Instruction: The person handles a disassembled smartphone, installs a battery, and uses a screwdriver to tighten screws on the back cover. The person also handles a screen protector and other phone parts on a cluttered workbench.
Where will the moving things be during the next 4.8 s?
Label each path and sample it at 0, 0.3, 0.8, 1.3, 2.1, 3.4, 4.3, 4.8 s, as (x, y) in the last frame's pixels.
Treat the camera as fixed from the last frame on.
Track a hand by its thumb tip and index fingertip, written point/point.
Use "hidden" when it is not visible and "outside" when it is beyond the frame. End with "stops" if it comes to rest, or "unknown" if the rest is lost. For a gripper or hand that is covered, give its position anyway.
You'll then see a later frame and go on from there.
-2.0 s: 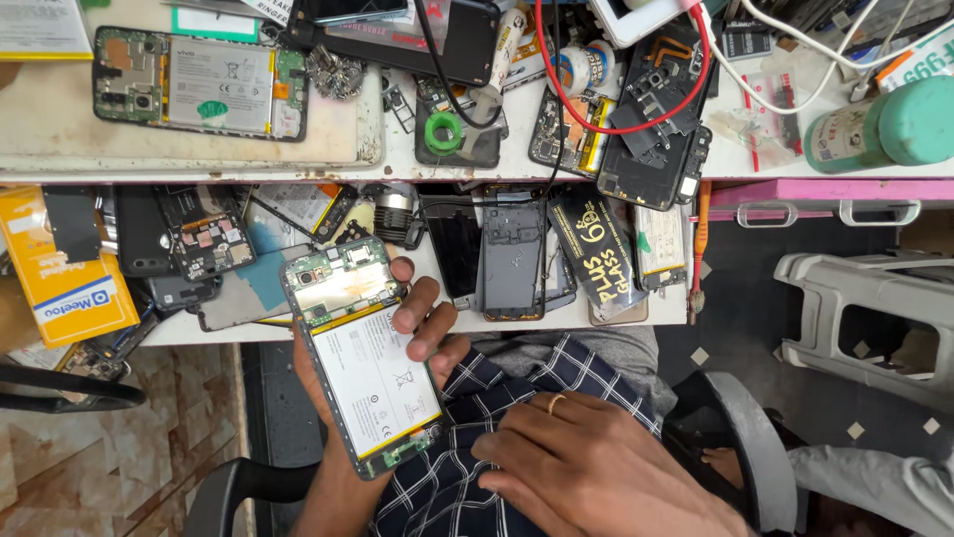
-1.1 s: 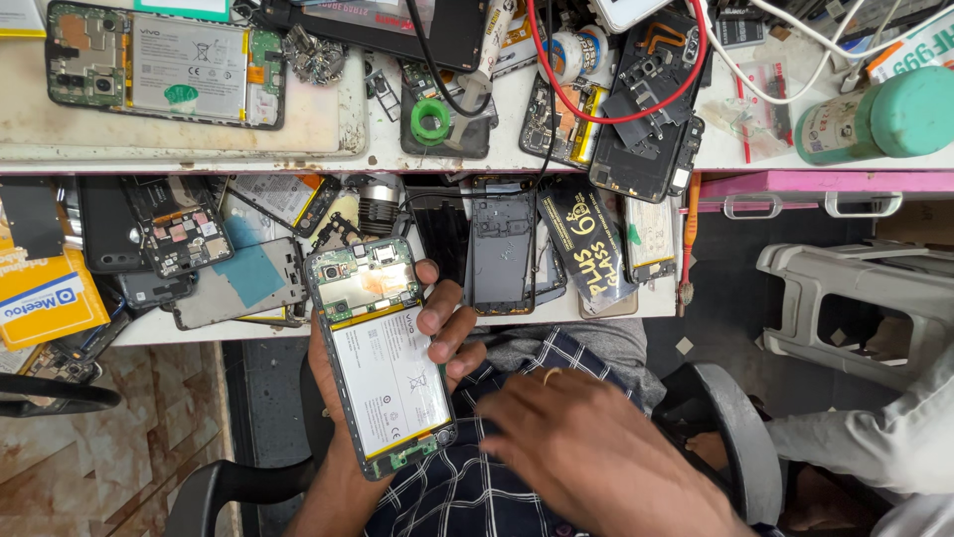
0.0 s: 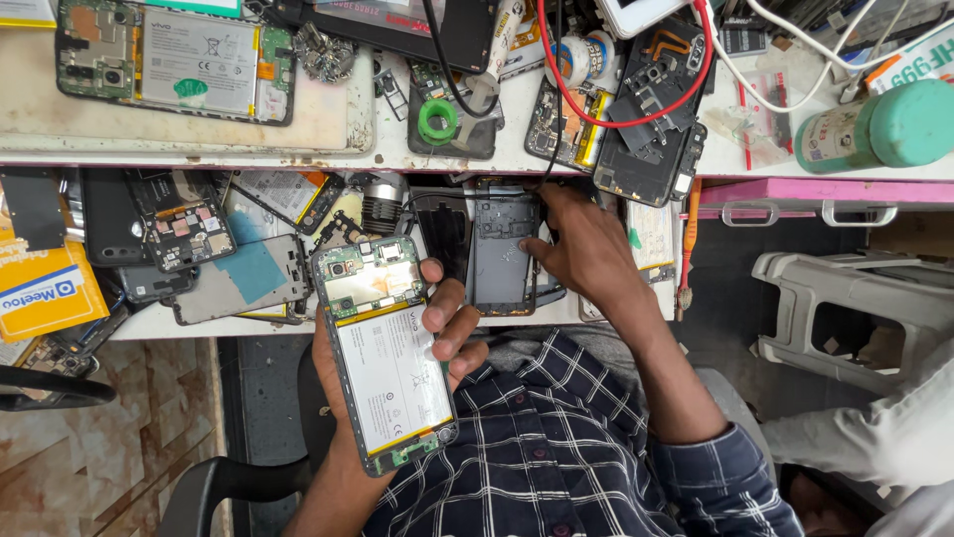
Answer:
opened smartphone with MRD KING screen film: (383, 355) (381, 353) (383, 350) (395, 348) (395, 347) (392, 351) (398, 348) (420, 352)
small gray motherboard cover plate: (507, 218) (507, 216) (567, 220) (587, 229) (589, 228) (602, 284) (605, 237) (585, 235)
left hand: (319, 296)/(432, 273) (317, 298)/(428, 271) (323, 295)/(430, 271) (339, 291)/(441, 273) (335, 291)/(441, 273) (334, 291)/(438, 274) (337, 293)/(442, 276) (355, 289)/(469, 278)
right hand: (527, 246)/(540, 187) (527, 240)/(539, 188) (578, 258)/(597, 208) (595, 268)/(611, 217) (597, 262)/(617, 213) (650, 296)/(664, 307) (620, 263)/(630, 255) (603, 254)/(611, 246)

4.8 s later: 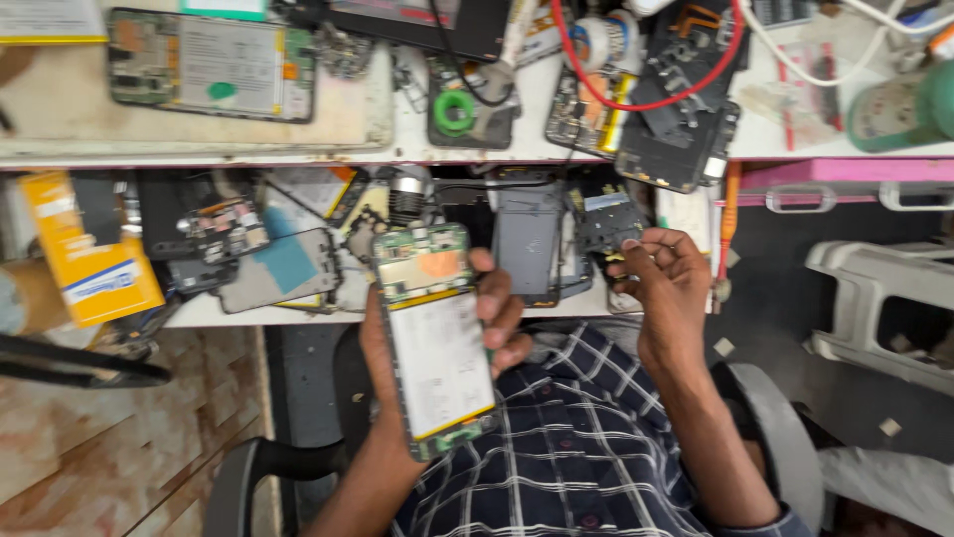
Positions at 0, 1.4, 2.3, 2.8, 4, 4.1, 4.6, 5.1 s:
opened smartphone with MRD KING screen film: (435, 340) (453, 356) (467, 355) (456, 354) (448, 332) stops
small gray motherboard cover plate: (608, 224) (658, 222) (642, 219) stops
hollow dark phone frame: (526, 243) (526, 243) (526, 243) (536, 234) (544, 236) stops
left hand: (373, 278)/(483, 267) (420, 286)/(483, 278) (432, 282)/(492, 275) (426, 285)/(489, 278) (416, 284)/(473, 276) (419, 284)/(477, 280) (424, 284)/(482, 279) (426, 280)/(481, 277)
right hand: (629, 244)/(638, 236) (683, 236)/(698, 225) (576, 252)/(577, 255) (570, 261)/(572, 266) stops

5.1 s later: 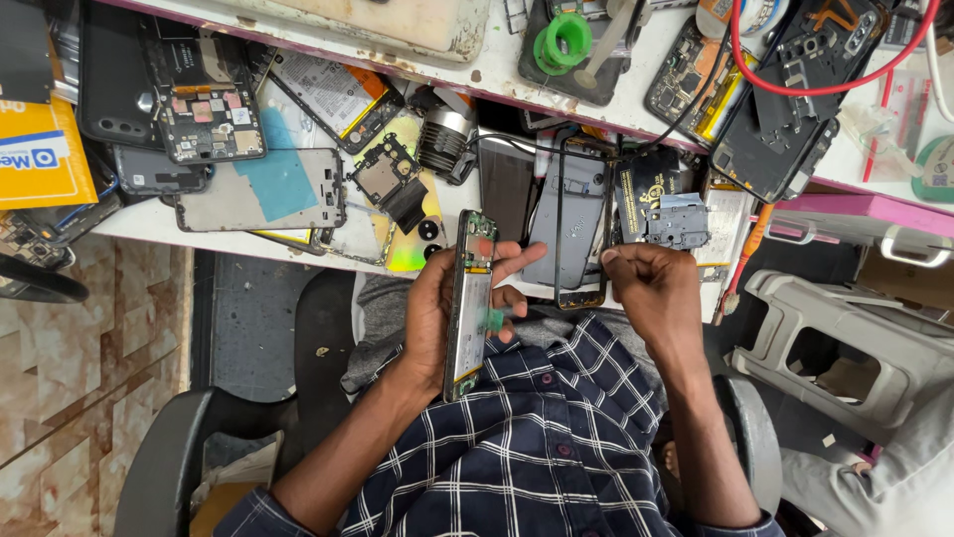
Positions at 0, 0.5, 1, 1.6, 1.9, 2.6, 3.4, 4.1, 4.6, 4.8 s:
opened smartphone with MRD KING screen film: (470, 304) (475, 302) (478, 301) (488, 306) (517, 333) (591, 388) (579, 394) (564, 390) (668, 421) (700, 445)
hollow dark phone frame: (583, 222) (604, 227) (624, 239) (635, 256) (631, 259) (636, 281) (631, 275) (597, 232) (676, 256) (676, 256)
left hand: (453, 245)/(514, 253) (458, 244)/(522, 248) (460, 241)/(525, 248) (471, 243)/(542, 249) (499, 255)/(568, 251) (573, 306)/(612, 287) (551, 303)/(614, 282) (537, 282)/(598, 268) (676, 324)/(683, 323) (727, 353)/(721, 352)
right hand: (608, 255)/(601, 264) (615, 258)/(604, 272) (627, 281)/(613, 288) (637, 297)/(626, 300) (640, 293)/(630, 301) (656, 309)/(644, 312) (662, 296)/(657, 298) (630, 261)/(622, 277) (739, 445)/(795, 447) (745, 487)/(826, 495)

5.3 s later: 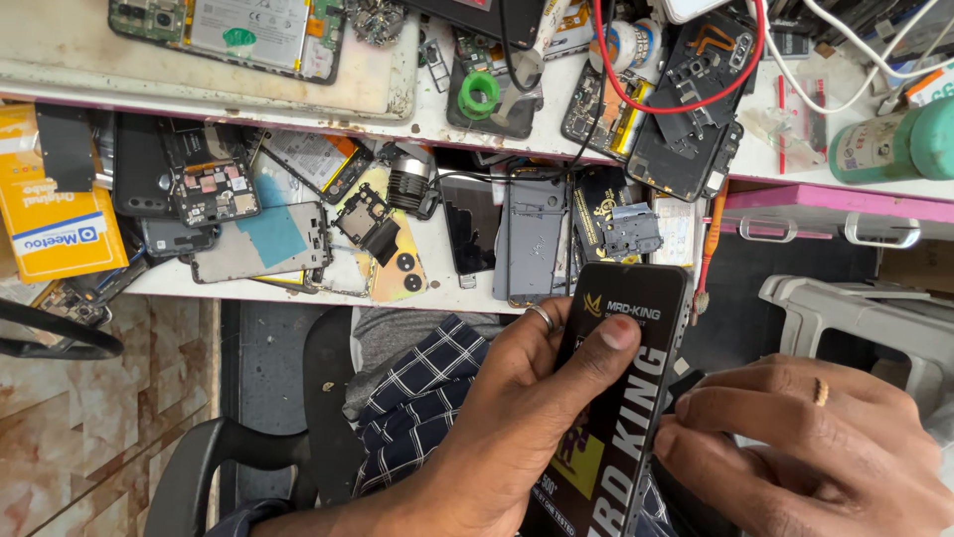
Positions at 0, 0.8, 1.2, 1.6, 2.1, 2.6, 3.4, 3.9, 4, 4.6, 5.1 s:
opened smartphone with MRD KING screen film: (611, 406) (596, 408) (592, 402) (588, 375) (580, 354) (586, 355) (583, 355) (576, 359) (577, 358) (598, 410) (598, 417)
left hand: (614, 322)/(630, 325) (600, 321)/(605, 330) (597, 315)/(611, 327) (602, 304)/(594, 292) (605, 309)/(580, 271) (613, 322)/(582, 273) (611, 320)/(580, 273) (601, 317)/(577, 275) (604, 313)/(577, 282) (608, 320)/(617, 331) (613, 328)/(613, 339)
right hand: (682, 454)/(663, 438) (630, 442)/(643, 412) (637, 418)/(661, 392) (650, 387)/(640, 374) (647, 377)/(640, 372) (653, 375)/(640, 387) (650, 384)/(636, 400) (642, 380)/(635, 395) (642, 380)/(632, 397) (653, 427)/(731, 433) (724, 477)/(710, 440)

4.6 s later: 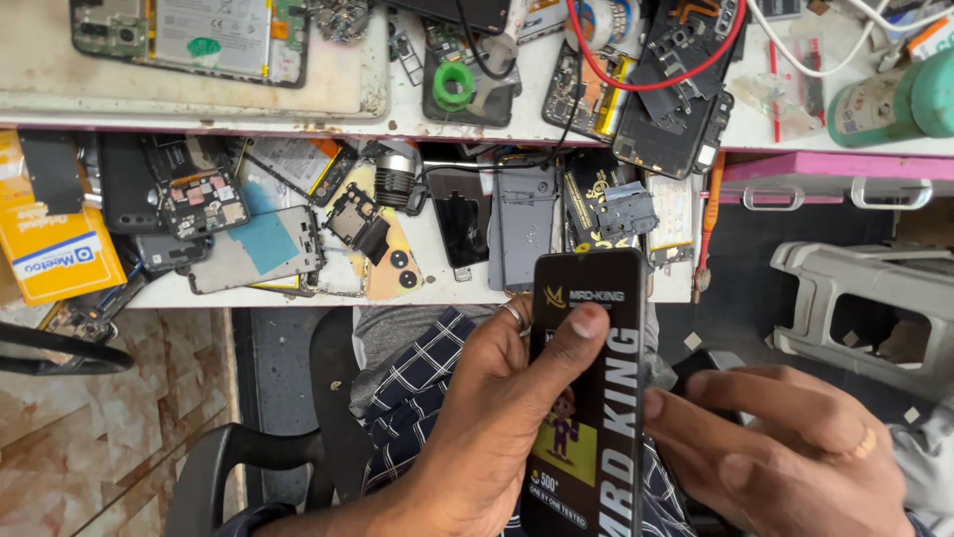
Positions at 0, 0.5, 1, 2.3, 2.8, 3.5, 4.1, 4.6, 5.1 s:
left hand: (588, 311)/(603, 321) (592, 319)/(599, 328) (591, 318)/(596, 325) (586, 319)/(601, 343) (588, 320)/(604, 330) (582, 321)/(597, 328) (577, 323)/(596, 337) (558, 314)/(590, 324) (569, 321)/(587, 326)
right hand: (644, 416)/(721, 418) (723, 461)/(708, 423) (708, 442)/(676, 399) (664, 425)/(717, 431) (672, 443)/(674, 428) (664, 439)/(681, 430) (654, 433)/(674, 415) (651, 439)/(666, 407) (644, 438)/(667, 405)

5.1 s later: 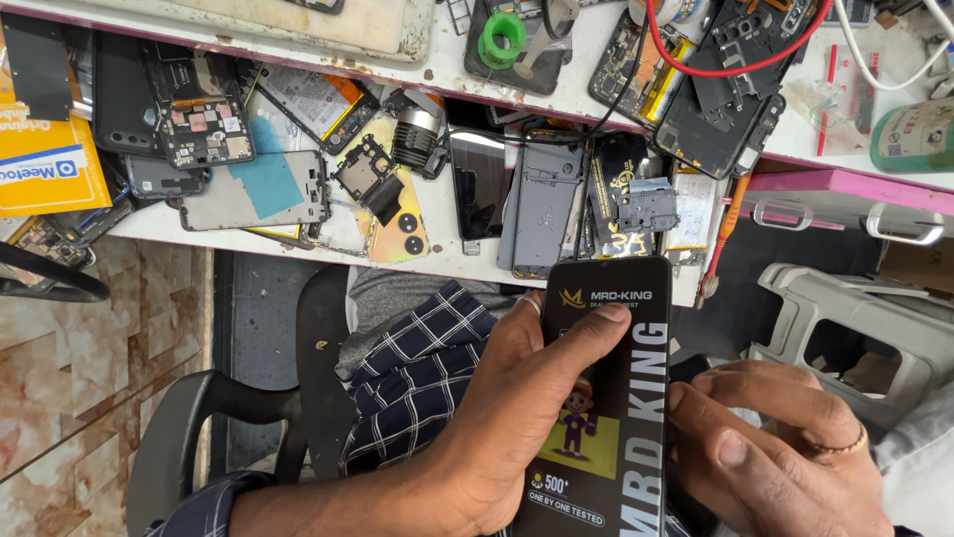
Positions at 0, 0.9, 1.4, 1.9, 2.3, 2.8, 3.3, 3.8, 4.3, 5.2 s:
opened smartphone with MRD KING screen film: (599, 407) (592, 409) (591, 407) (588, 396) (578, 367) (551, 338) (541, 346) (537, 342) (537, 336) (541, 323)
left hand: (612, 313)/(622, 320) (609, 316)/(619, 320) (606, 314)/(613, 320) (612, 299)/(616, 314) (593, 266)/(589, 289) (565, 253)/(565, 270) (556, 258)/(561, 274) (555, 256)/(560, 273) (548, 250)/(547, 257) (508, 228)/(547, 232)
right hand: (662, 443)/(711, 415) (658, 432)/(700, 409) (699, 444)/(685, 406) (674, 430)/(697, 391) (669, 328)/(687, 326) (622, 302)/(634, 303) (616, 311)/(628, 310) (616, 319)/(622, 307) (607, 313)/(651, 296) (732, 253)/(736, 246)

